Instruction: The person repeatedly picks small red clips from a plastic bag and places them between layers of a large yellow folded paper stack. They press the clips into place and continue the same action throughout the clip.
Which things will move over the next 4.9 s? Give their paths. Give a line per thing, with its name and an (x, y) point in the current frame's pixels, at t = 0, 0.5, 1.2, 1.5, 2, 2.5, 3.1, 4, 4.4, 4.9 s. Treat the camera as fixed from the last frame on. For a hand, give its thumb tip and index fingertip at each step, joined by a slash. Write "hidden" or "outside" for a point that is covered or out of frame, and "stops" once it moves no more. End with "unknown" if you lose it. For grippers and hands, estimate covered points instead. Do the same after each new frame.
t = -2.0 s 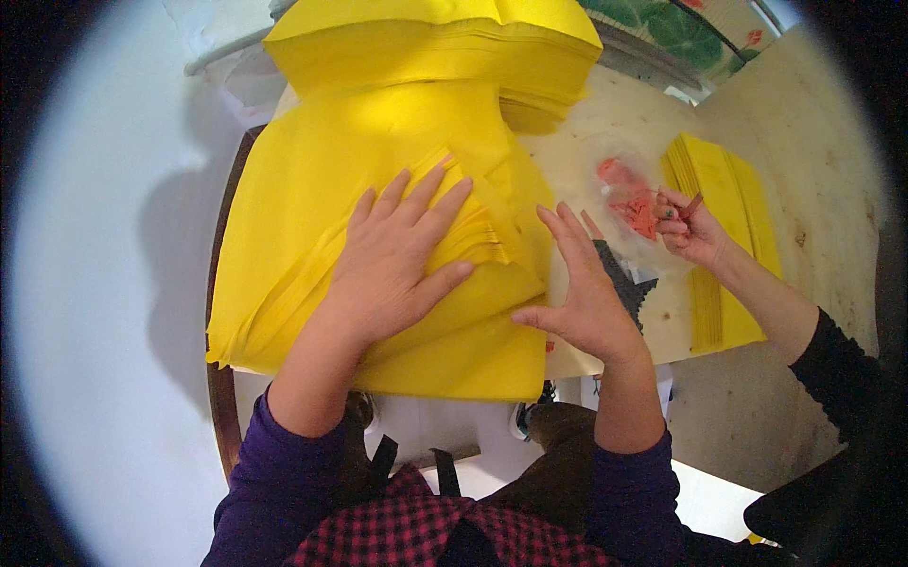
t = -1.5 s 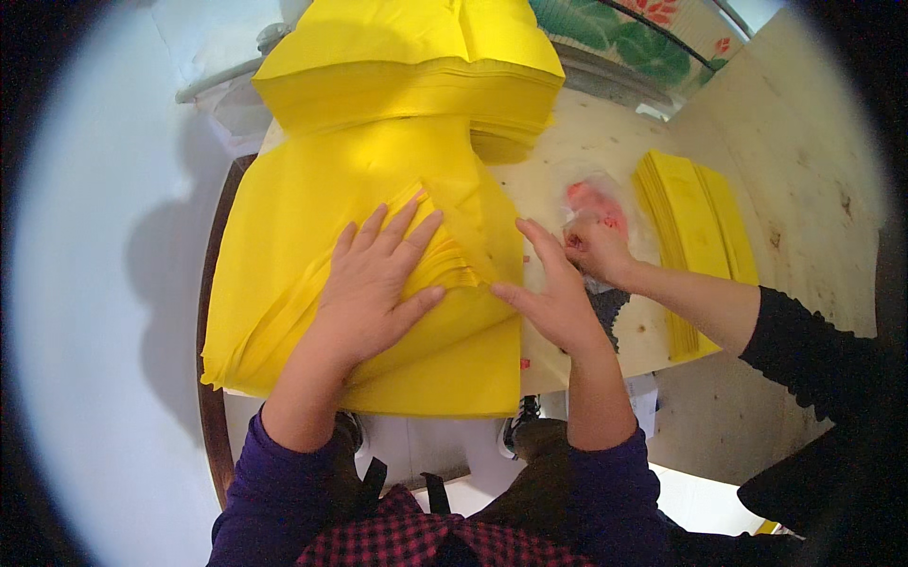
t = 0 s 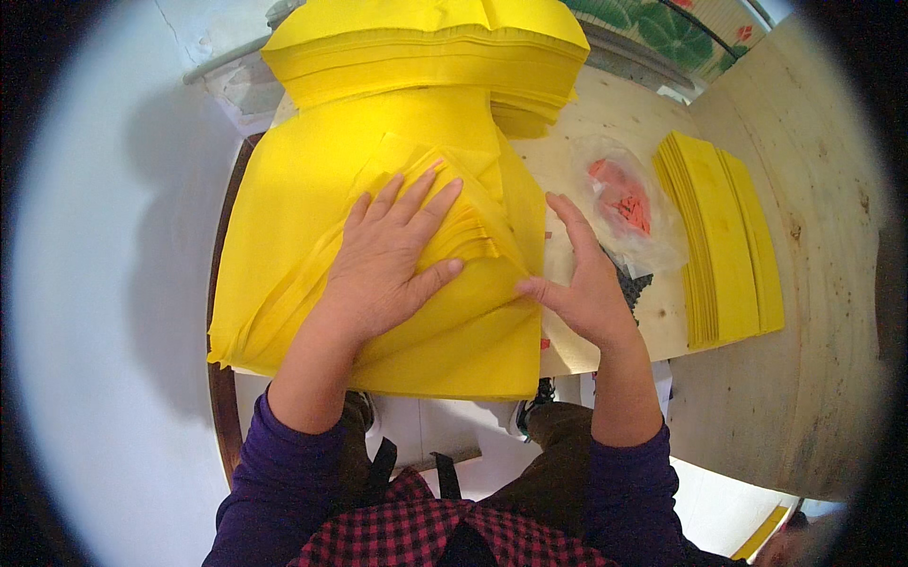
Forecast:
large stack of yellow paper sheets: (390, 255) (392, 253) (390, 257) (388, 259) (385, 257) (389, 259) (416, 253) (388, 254) stops
right hand: (515, 289)/(555, 198) (508, 283)/(540, 208) (597, 291)/(603, 280) (601, 277)/(604, 270) (502, 280)/(520, 245) (516, 266)/(538, 224) (545, 265)/(554, 243) (490, 304)/(521, 208) (495, 278)/(535, 197) (508, 312)/(538, 203)

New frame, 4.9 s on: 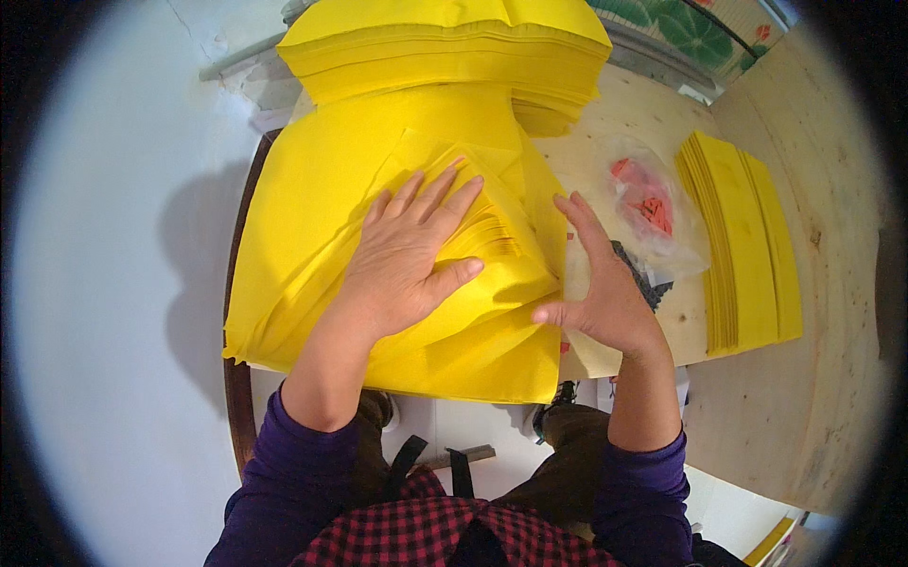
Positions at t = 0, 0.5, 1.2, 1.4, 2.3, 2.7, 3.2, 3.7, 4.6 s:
right hand: (528, 314)/(560, 203) (516, 308)/(545, 211) (516, 307)/(548, 210) (519, 289)/(560, 196) (526, 309)/(551, 209) unknown

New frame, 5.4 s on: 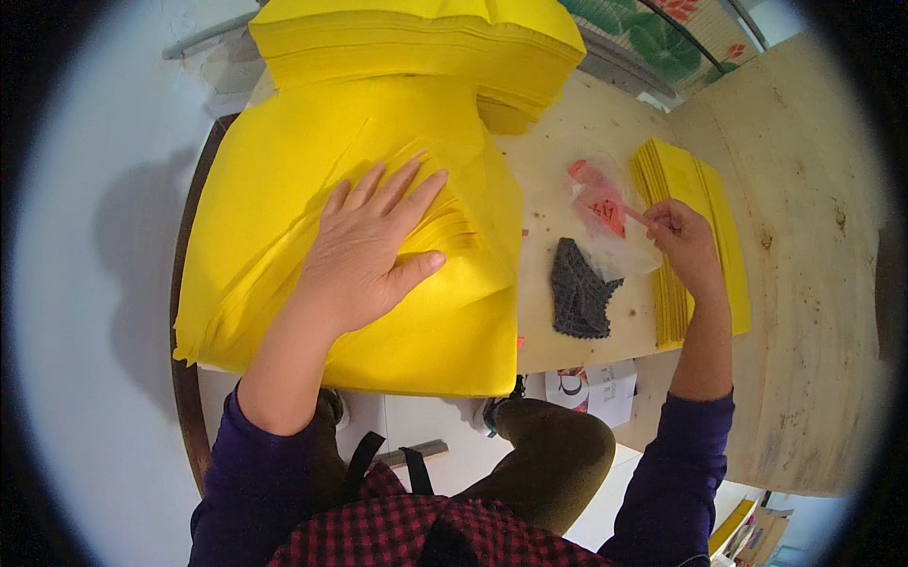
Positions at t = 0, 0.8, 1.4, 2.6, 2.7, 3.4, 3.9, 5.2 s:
small red paper strip: (638, 217) (504, 340) (509, 342) (520, 337) stops
right hand: (651, 227)/(647, 217) (519, 341)/(516, 337) (524, 338)/(522, 336) (578, 276)/(581, 272) (580, 279)/(582, 270) (490, 268)/(514, 225) (469, 281)/(503, 203) (478, 304)/(503, 201)

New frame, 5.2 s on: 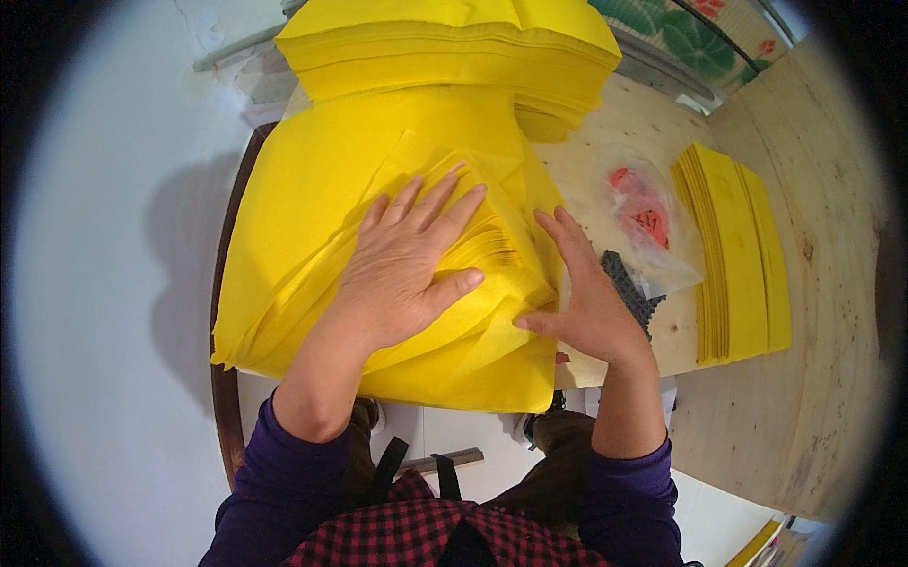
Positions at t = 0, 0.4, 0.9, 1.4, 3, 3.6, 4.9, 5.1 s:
large stack of yellow paper sheets: (400, 261) (401, 260) (403, 260) (402, 260) (400, 261) (399, 261) (428, 255) (410, 259)
right hand: (518, 319)/(544, 215) (513, 296)/(550, 205) (515, 289)/(551, 202) (524, 294)/(552, 205) (497, 312)/(531, 212) (506, 323)/(534, 217) outside/(530, 546) (619, 324)/(635, 314)

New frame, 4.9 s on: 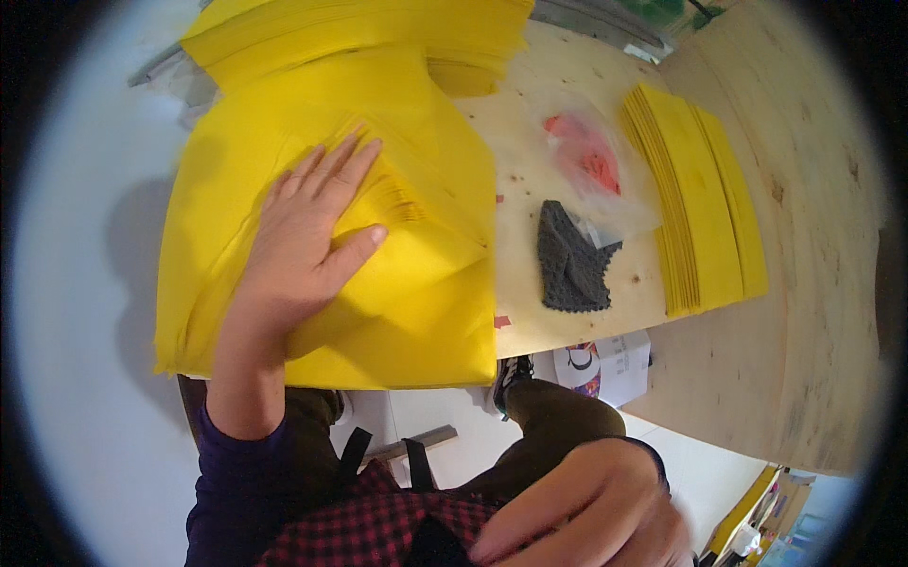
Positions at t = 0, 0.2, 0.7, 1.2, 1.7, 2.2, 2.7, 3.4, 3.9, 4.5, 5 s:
large stack of yellow paper sheets: (338, 227) (321, 234) (311, 241) stops
left hand: (374, 232)/(369, 145) (382, 233)/(372, 146) (391, 232)/(378, 146) stops
right hand: outside/(450, 558) (566, 279)/(585, 265) (573, 260)/(583, 261) (522, 259)/(540, 224) (440, 259)/(475, 171) (458, 293)/(483, 177) (444, 266)/(476, 171) (447, 278)/(475, 173) (439, 261)/(473, 168) (438, 262)/(468, 168) (439, 256)/(479, 156)

